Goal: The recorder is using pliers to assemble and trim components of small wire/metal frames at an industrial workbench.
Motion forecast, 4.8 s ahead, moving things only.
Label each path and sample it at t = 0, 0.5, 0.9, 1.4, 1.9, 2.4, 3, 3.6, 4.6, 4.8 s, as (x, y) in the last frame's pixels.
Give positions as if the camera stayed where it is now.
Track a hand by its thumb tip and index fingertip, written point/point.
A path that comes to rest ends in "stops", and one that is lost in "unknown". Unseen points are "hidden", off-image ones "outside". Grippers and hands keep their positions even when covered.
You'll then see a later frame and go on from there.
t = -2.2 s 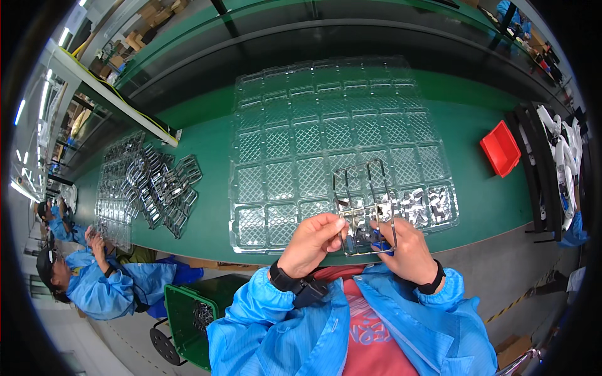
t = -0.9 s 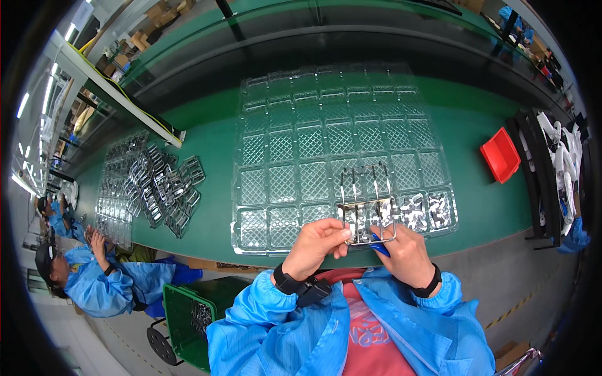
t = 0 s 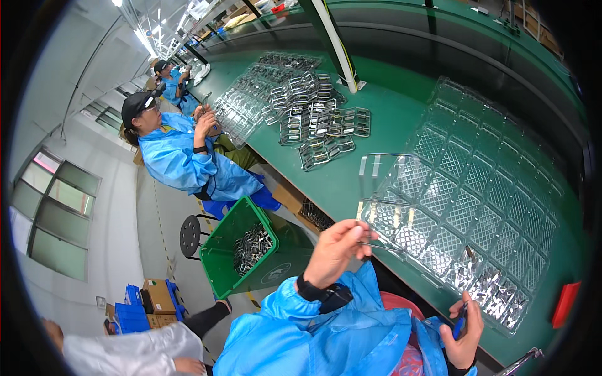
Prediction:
blue-handled cutting pliers: (460, 322) (445, 319) (446, 322) (440, 324) (437, 327) (441, 322) (440, 329) (477, 326) (471, 298) (473, 300)
shiny metal runner frame: (388, 202) (350, 193) (326, 190) (277, 207) (246, 227) (236, 238) hidden hidden hidden hidden
left hand: (359, 228)/(368, 227) (327, 218)/(334, 215) (308, 214)/(314, 211) (269, 229)/(272, 227) (243, 243)/(246, 242) (234, 251)/(236, 249) (266, 217)/(260, 210) (309, 164)/(303, 156) (332, 146)/(346, 111) (335, 143)/(345, 101)
right hand: (441, 328)/(466, 291) (431, 326)/(447, 297) (434, 327)/(449, 299) (427, 331)/(441, 303) (418, 335)/(434, 304) (426, 327)/(438, 300) (425, 335)/(446, 307) (461, 331)/(487, 304) (456, 307)/(478, 278) (459, 307)/(480, 279)

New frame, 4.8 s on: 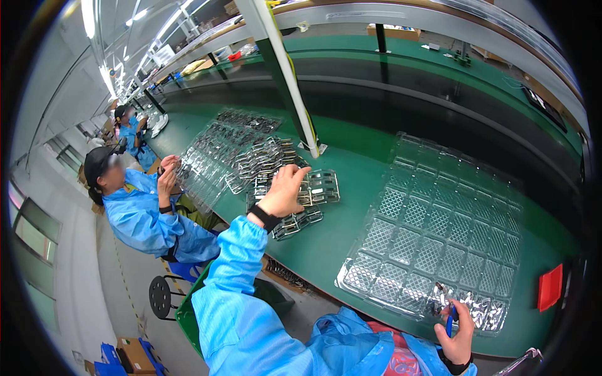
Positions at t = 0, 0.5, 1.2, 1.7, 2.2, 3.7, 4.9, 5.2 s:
blue-handled cutting pliers: (451, 320) (470, 291) (488, 304) (449, 332) (447, 331) (452, 323) (449, 328) (449, 328)
shiny metal runner frame: (312, 188) (442, 272) (451, 283) (456, 286) (457, 288) (445, 284) (446, 302) (446, 301)
left hand: (303, 208)/(310, 168) (424, 304)/(432, 247) (442, 300)/(441, 299) (443, 306)/(443, 305) (443, 304)/(442, 308) (433, 286)/(437, 289) (440, 304)/(441, 308) (441, 304)/(441, 307)
right hand: (439, 328)/(453, 302) (449, 294)/(466, 279) (474, 309)/(483, 290) (441, 334)/(453, 314) (439, 332)/(454, 311) (449, 327)/(460, 308) (443, 329)/(456, 310) (443, 329)/(456, 311)

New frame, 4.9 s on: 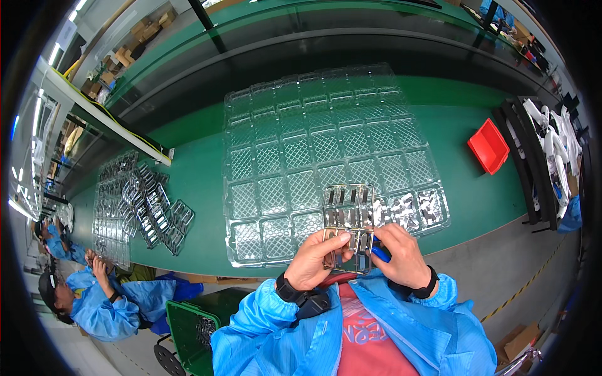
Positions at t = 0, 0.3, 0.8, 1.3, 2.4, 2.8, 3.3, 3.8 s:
shiny metal runner frame: (348, 228) (346, 228) (346, 227) (340, 227) (343, 246) (347, 246) (350, 261) (347, 261)
left hand: (343, 234)/(349, 236) (344, 233)/(349, 236) (344, 231)/(349, 235) (333, 226)/(341, 224) (337, 225)/(347, 233) (334, 226)/(342, 223) (344, 230)/(346, 236) (343, 231)/(344, 237)

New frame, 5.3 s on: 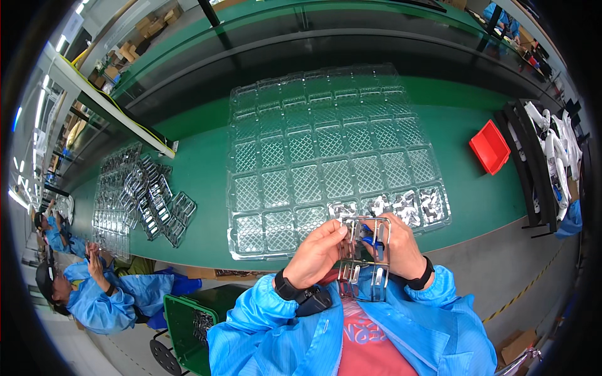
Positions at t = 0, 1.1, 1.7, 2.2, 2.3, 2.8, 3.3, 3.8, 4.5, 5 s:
shiny metal runner frame: (364, 259) (361, 250) (366, 250) (368, 249) (371, 247) (362, 248) (362, 236) (365, 230) stops
right hand: (371, 243)/(367, 222) (369, 256)/(364, 230) (373, 259)/(362, 235) (374, 255)/(367, 235) (376, 253)/(370, 231) (375, 250)/(365, 226) (375, 245)/(368, 221) (370, 257)/(365, 236) stops

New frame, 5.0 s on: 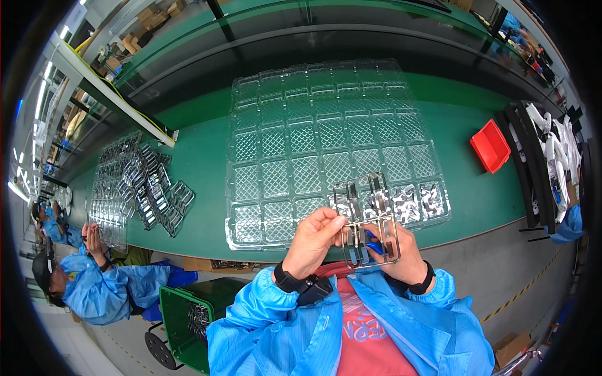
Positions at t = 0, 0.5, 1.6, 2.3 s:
shiny metal runner frame: (366, 222) (366, 219) (362, 208) (370, 206)
left hand: (340, 217)/(344, 220) (345, 227)/(348, 236) (337, 216)/(343, 229) (346, 233)/(345, 238)

